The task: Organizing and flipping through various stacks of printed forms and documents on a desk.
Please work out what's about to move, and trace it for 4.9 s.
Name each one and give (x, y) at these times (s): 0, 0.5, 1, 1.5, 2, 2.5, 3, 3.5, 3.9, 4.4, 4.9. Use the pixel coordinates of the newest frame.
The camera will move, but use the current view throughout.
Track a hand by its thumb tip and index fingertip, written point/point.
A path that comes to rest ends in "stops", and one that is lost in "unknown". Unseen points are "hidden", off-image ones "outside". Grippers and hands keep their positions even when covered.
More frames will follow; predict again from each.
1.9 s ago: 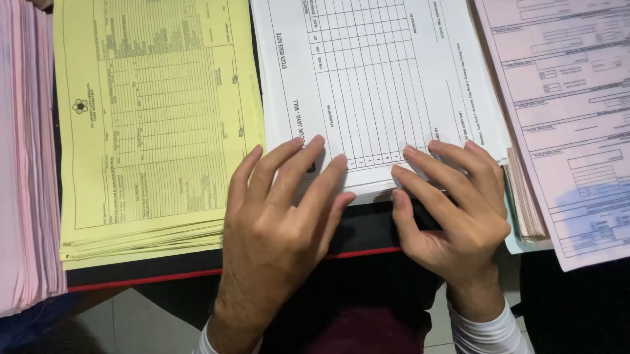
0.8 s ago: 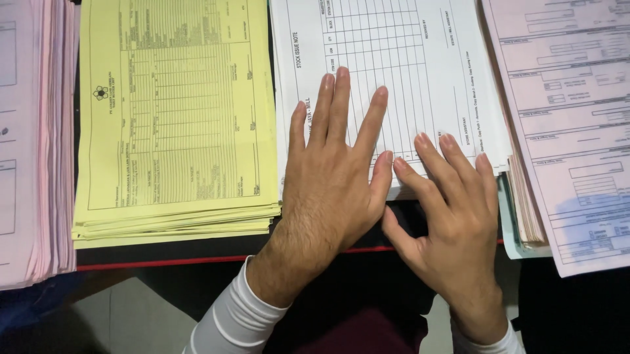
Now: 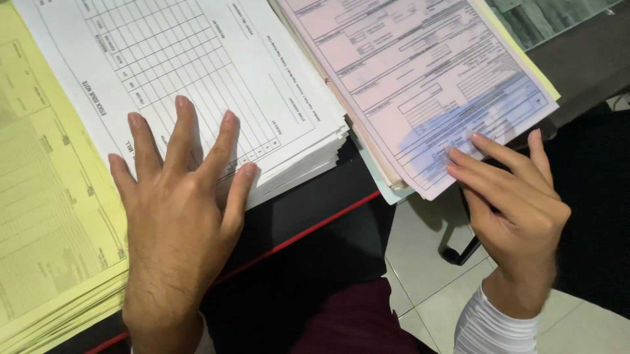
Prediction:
pink form with blue stain: (404, 59) (410, 60) (335, 100) (250, 207) (177, 207) (93, 225) outside outside outside outside outside
left hand: (254, 172)/(229, 115) (430, 189)/(444, 174) (301, 207)/(330, 188) (268, 353)/(297, 332) (186, 312)/(183, 299) (50, 311)/(75, 296) outside outside outside outside outside
right hand: (459, 167)/(450, 169) (444, 191)/(444, 195) (479, 190)/(461, 184) (340, 231)/(329, 210) (313, 228)/(289, 219) (263, 245)/(264, 252) (176, 283)/(180, 289) outside outside outside outside

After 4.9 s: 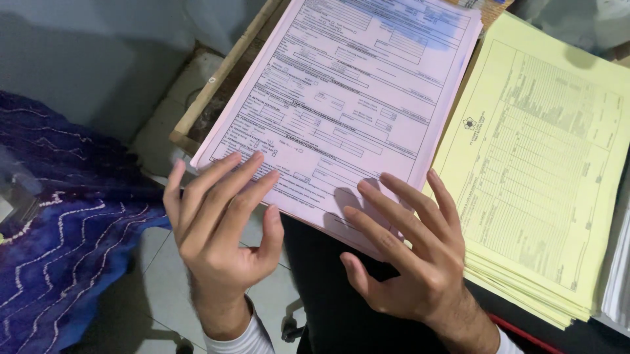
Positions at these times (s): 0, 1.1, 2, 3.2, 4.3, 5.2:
left hand: (270, 199)/(278, 178) (368, 175)/(348, 101) (350, 192)/(339, 115) (380, 209)/(355, 113) outside outside
right hand: (343, 248)/(347, 212) (389, 306)/(377, 216) (363, 75)/(357, 12) (505, 297)/(497, 267) outside outside

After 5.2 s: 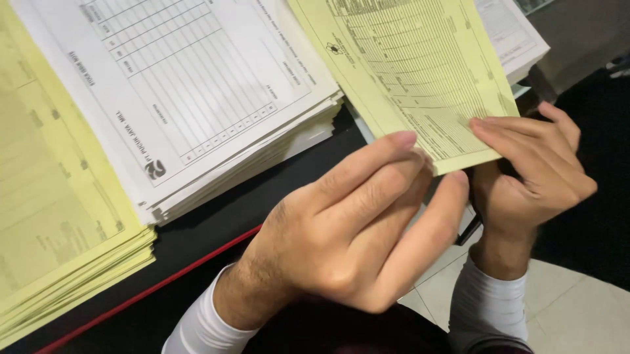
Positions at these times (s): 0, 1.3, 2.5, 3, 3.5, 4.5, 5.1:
yellow form: (404, 54) (18, 195) (18, 158) (27, 166) stops
left hand: (450, 200)/(452, 184) (11, 344)/(6, 339) (73, 290)/(37, 266) (74, 295)/(51, 266) (45, 296)/(56, 260) (98, 248)/outside (127, 248)/(14, 197)
right hand: (473, 116)/(472, 127) (98, 275)/(86, 281) (119, 285)/(17, 263) (55, 245)/outside (45, 198)/outside (64, 193)/outside (103, 243)/(7, 168)

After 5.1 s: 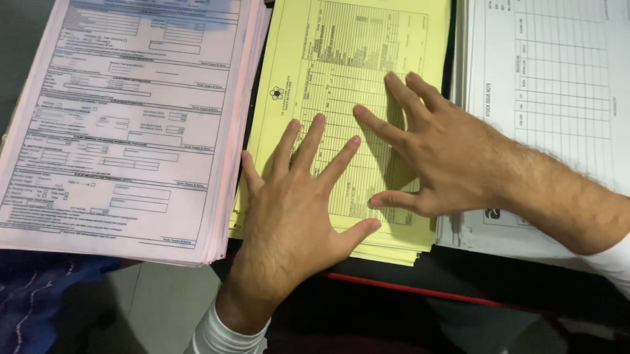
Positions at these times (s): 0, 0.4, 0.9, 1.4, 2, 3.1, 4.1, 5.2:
white form: hidden outside outside outside outside outside outside (623, 103)
left hand: (381, 222)/(355, 133) (385, 248)/(359, 128) (409, 205)/(371, 124) outside outside outside (629, 284)/outside (581, 250)/(567, 218)
right hand: (368, 205)/(354, 108) (412, 298)/(382, 252) outside outside outside outside outside outside

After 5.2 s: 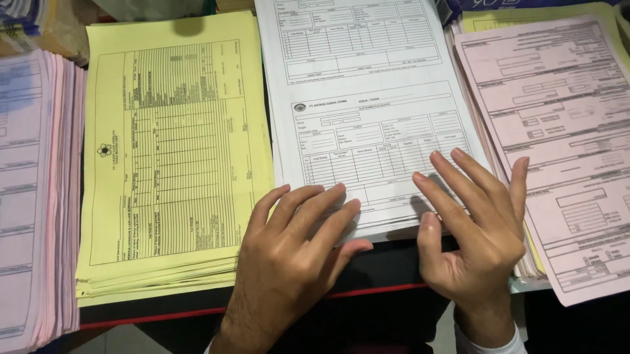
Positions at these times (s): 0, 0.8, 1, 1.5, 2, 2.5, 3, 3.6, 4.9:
plain pink form: (561, 148) (561, 148) (561, 148) (561, 148) (561, 148) (561, 148) (578, 165) (520, 175) (215, 229)
left hand: (372, 235)/(354, 209) (377, 140)/(365, 75) (388, 154)/(368, 76) (378, 132)/(374, 75) (388, 139)/(370, 72) (477, 213)/(488, 145) (605, 295)/(572, 319) outside/(607, 322) (150, 307)/(94, 274)
right hand: (431, 207)/(414, 181) (386, 201)/(390, 182) (378, 197)/(391, 178) (374, 182)/(390, 119) (402, 253)/(419, 188) (577, 294)/(582, 263) (599, 285)/(589, 287) (575, 310)/(572, 318) outside/(332, 325)

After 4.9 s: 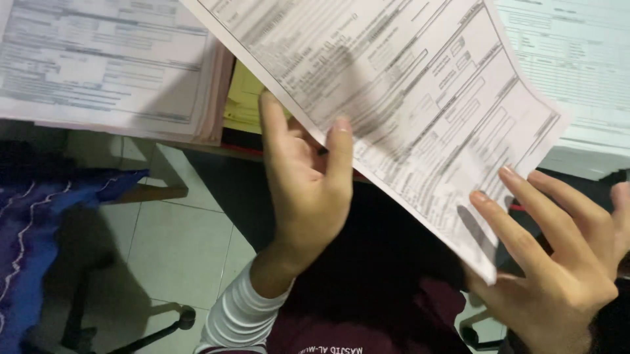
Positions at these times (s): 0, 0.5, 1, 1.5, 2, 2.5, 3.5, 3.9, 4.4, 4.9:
plain pink form: (394, 79) (245, 90) (161, 35) outside outside outside (146, 9) stops
left hand: (344, 118)/(300, 70) (102, 67)/outside (154, 151)/(145, 155) (27, 107)/(60, 111) (43, 112)/(71, 109) (56, 118)/(83, 112) (103, 60)/(66, 5) (154, 75)/outside (164, 79)/(98, 1) unknown
right hand: (452, 243)/(475, 203) (373, 159)/(355, 170) (171, 143)/(168, 138) (119, 108)/(114, 106) (164, 101)/(134, 105) (145, 118)/(126, 106) (148, 122)/(138, 62) (154, 129)/(146, 64) (214, 161)/(194, 107) (529, 158)/(539, 132)

